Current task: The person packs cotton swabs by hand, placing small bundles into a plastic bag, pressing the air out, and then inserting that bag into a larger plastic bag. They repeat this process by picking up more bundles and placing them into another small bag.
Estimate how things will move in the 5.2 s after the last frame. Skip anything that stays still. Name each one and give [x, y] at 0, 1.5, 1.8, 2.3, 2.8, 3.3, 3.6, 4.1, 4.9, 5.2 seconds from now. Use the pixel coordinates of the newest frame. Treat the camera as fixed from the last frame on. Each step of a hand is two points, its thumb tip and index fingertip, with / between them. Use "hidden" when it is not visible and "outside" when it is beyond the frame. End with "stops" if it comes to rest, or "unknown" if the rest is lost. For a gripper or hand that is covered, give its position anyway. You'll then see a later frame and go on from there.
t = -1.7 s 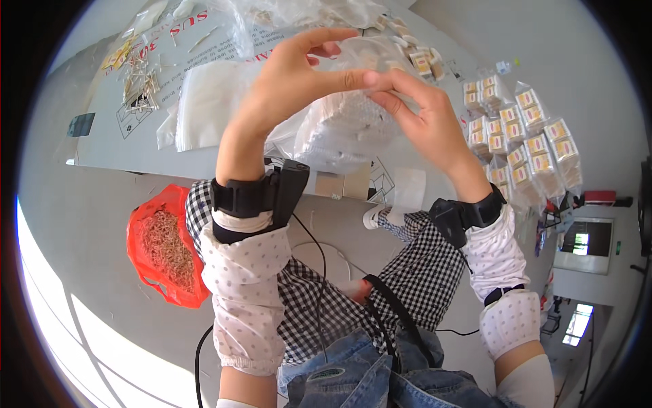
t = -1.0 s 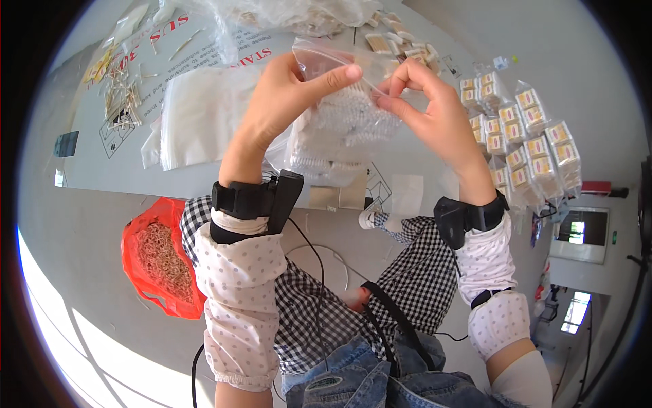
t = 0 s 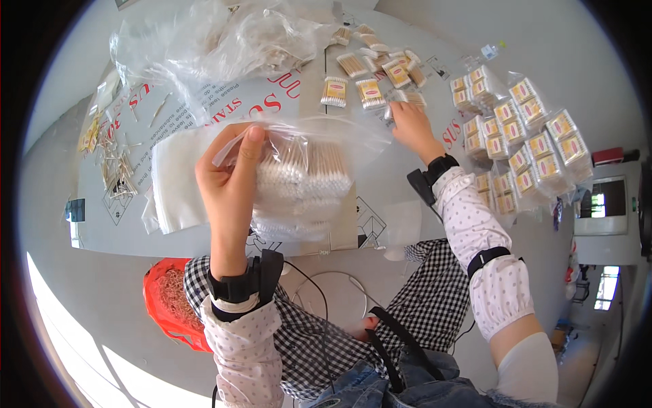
clear zip bag of cotton swab packs: [301, 178] [298, 233] [287, 236] [297, 232] [294, 227] [312, 211] [318, 232] [297, 247] [295, 213] [320, 235]
small pack of cotton swabs: [394, 106] [328, 222] [304, 215] [316, 216] [310, 215] [333, 200] [337, 223] [325, 249] [339, 231] [344, 224]
small pack of cotton swabs with yellow label: [334, 92] [334, 92] [334, 92] [334, 92] [334, 92] [323, 105] [374, 100] [282, 232] [272, 218] [293, 245]
left hand: [258, 129]/[263, 127] [262, 180]/[265, 158] [249, 175]/[246, 159] [294, 253]/[268, 242] [282, 251]/[251, 246] [309, 250]/[272, 239] [293, 260]/[273, 242] [275, 268]/[272, 269] [285, 282]/[277, 288] [294, 281]/[280, 283]
right hand: [400, 122]/[391, 106] [345, 256]/[338, 245] [327, 253]/[307, 249] [327, 261]/[330, 244] [358, 212]/[353, 196] [322, 114]/[326, 95] [378, 120]/[368, 93] [298, 239]/[271, 214] [300, 275]/[276, 253] [367, 77]/[372, 69]

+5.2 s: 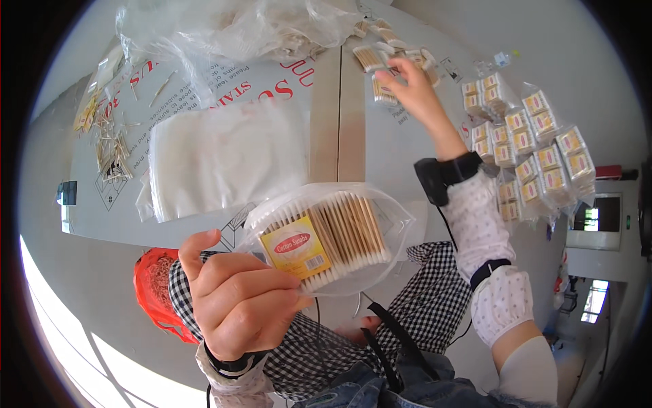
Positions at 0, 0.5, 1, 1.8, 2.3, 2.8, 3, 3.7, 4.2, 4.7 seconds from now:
clear zip bag of cotton swab packs: [328, 240] [331, 237] [320, 241] [351, 238] [390, 251] [428, 238] [428, 230] [326, 188] [325, 195] [343, 202]
small pack of cotton swabs with yellow label: [295, 248] [302, 234] [282, 196] hidden hidden hidden hidden hidden hidden hidden
small pack of cotton swabs with yellow label: [384, 90] [423, 166] [334, 200] [361, 204] [408, 201] [443, 198] [447, 188] hidden hidden hidden
left hand: [299, 289]/[285, 292] [302, 271]/[293, 282] [298, 257]/[295, 269] [336, 255]/[358, 225] [370, 252]/[400, 229] [412, 222]/[418, 204] [418, 199]/[417, 182] [289, 111]/[280, 106] [278, 117]/[273, 115] [323, 143]/[310, 136]
right hand: [377, 73]/[382, 65] [430, 176]/[429, 140] [331, 234]/[349, 213] [377, 227]/[384, 222] [405, 238]/[420, 233] [459, 217]/[464, 210] [455, 210]/[462, 202] [359, 211]/[362, 176] [363, 206]/[360, 187] [370, 207]/[360, 190]

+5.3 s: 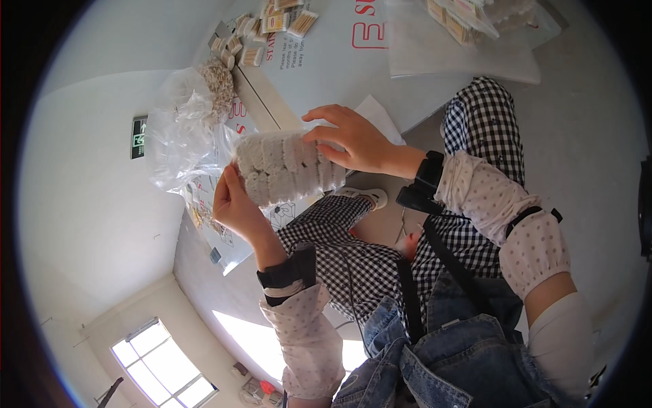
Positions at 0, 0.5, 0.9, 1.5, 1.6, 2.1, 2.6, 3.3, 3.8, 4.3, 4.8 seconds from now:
right hand: [322, 147]/[310, 141] [321, 154]/[298, 147] [320, 155]/[292, 148] [334, 160]/[319, 160] [346, 166]/[337, 166] [366, 176]/[338, 174] [350, 178]/[313, 177] [343, 182]/[301, 175] [335, 186]/[295, 183] [335, 187]/[292, 186] [326, 188]/[280, 182]

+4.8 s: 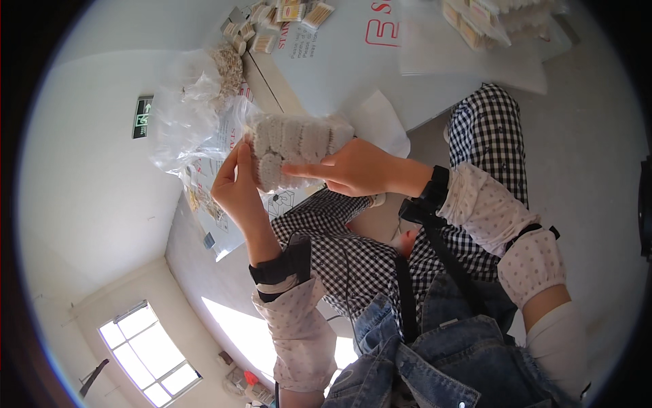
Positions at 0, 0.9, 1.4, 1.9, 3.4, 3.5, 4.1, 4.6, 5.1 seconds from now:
clear zip bag of cotton swab packs: [297, 149] [273, 173] [267, 173] [268, 167] [277, 158] [277, 158] [286, 146] [292, 145] [298, 144]
small pack of cotton swabs with yellow label: hidden [254, 188] hidden hidden [265, 179] [265, 179] hidden hidden hidden
small pack of cotton swabs with yellow label: hidden [258, 156] hidden hidden [274, 146] [275, 146] [283, 136] [288, 134] hidden
left hand: [241, 147]/[243, 142] [255, 170]/[250, 165] [247, 167]/[241, 166] [259, 152]/[248, 148] [286, 172]/[268, 162] [287, 172]/[270, 162] [282, 150]/[272, 146] [291, 137]/[282, 133] [293, 130]/[289, 127]
right hand: [329, 179]/[284, 168] [266, 130]/[260, 129] [259, 147]/[252, 147] [264, 138]/[260, 137] [292, 132]/[289, 132] [293, 131]/[289, 131] [307, 125]/[300, 122] [302, 126]/[299, 122] [303, 117]/[300, 113]

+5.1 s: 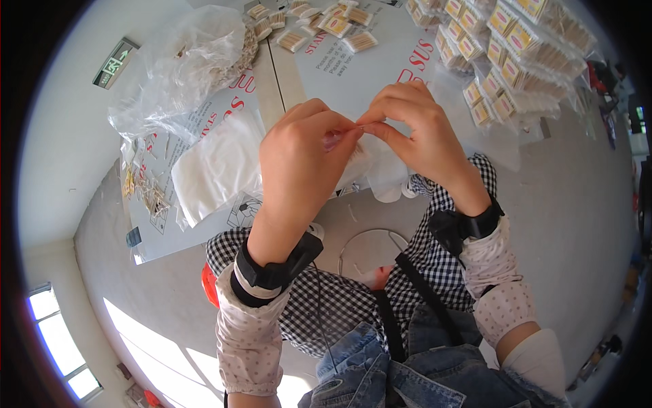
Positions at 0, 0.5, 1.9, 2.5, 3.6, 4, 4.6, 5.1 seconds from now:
clear zip bag of cotton swab packs: [351, 153] [356, 151] [329, 157] [349, 154] [331, 166] [317, 169] [297, 183] [298, 180]
small pack of cotton swabs with yellow label: hidden hidden [301, 168] hidden [318, 175] [308, 178] [294, 184] [300, 178]
left hand: [352, 136]/[348, 131] [359, 133]/[355, 125] [324, 170]/[319, 143] [348, 158]/[344, 153] [317, 200]/[309, 179] [311, 212]/[293, 192] [299, 204]/[283, 199] [298, 205]/[280, 196]
right hand: [368, 128]/[371, 123] [381, 124]/[380, 118] [357, 146]/[362, 142] [369, 140]/[373, 140] [370, 137]/[367, 134] [338, 191]/[323, 178] [320, 195]/[303, 182] [322, 176]/[316, 169]

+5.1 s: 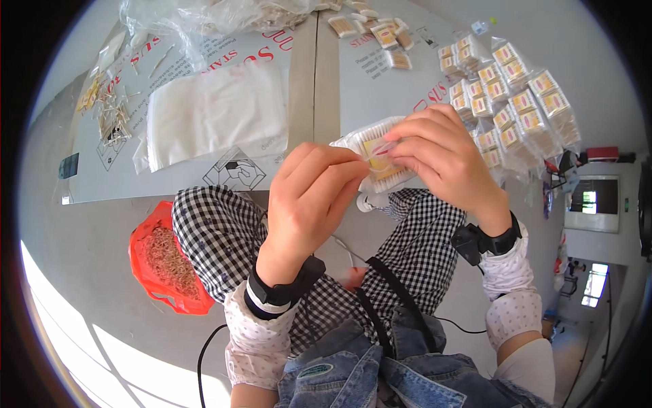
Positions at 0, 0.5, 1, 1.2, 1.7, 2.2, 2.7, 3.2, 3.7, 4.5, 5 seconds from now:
clear zip bag of cotton swab packs: [375, 155] [369, 150] [369, 149] [360, 152] [352, 151] [368, 150] [367, 146] [371, 144] [374, 145] [395, 154] [396, 155]
small pack of cotton swabs with yellow label: [379, 155] [381, 146] [371, 144] [360, 151] [352, 151] [362, 146] [364, 142] [366, 143] [365, 143] hidden hidden
left hand: [356, 180]/[355, 165] [345, 167]/[340, 141] [342, 153]/[342, 136] [343, 157]/[343, 141] [339, 148]/[334, 144] [344, 155]/[334, 140] [360, 160]/[355, 127] [353, 142]/[351, 139] [347, 139]/[348, 135] [392, 151]/[393, 139] [385, 148]/[392, 142]
right hand: [398, 162]/[403, 153] [403, 152]/[410, 149] [377, 163]/[383, 131] [360, 160]/[361, 136] [360, 147]/[364, 142] [377, 160]/[384, 137] [389, 155]/[396, 143] [391, 143]/[402, 139] [390, 141]/[399, 138] [411, 146]/[419, 147] [410, 145]/[415, 146]

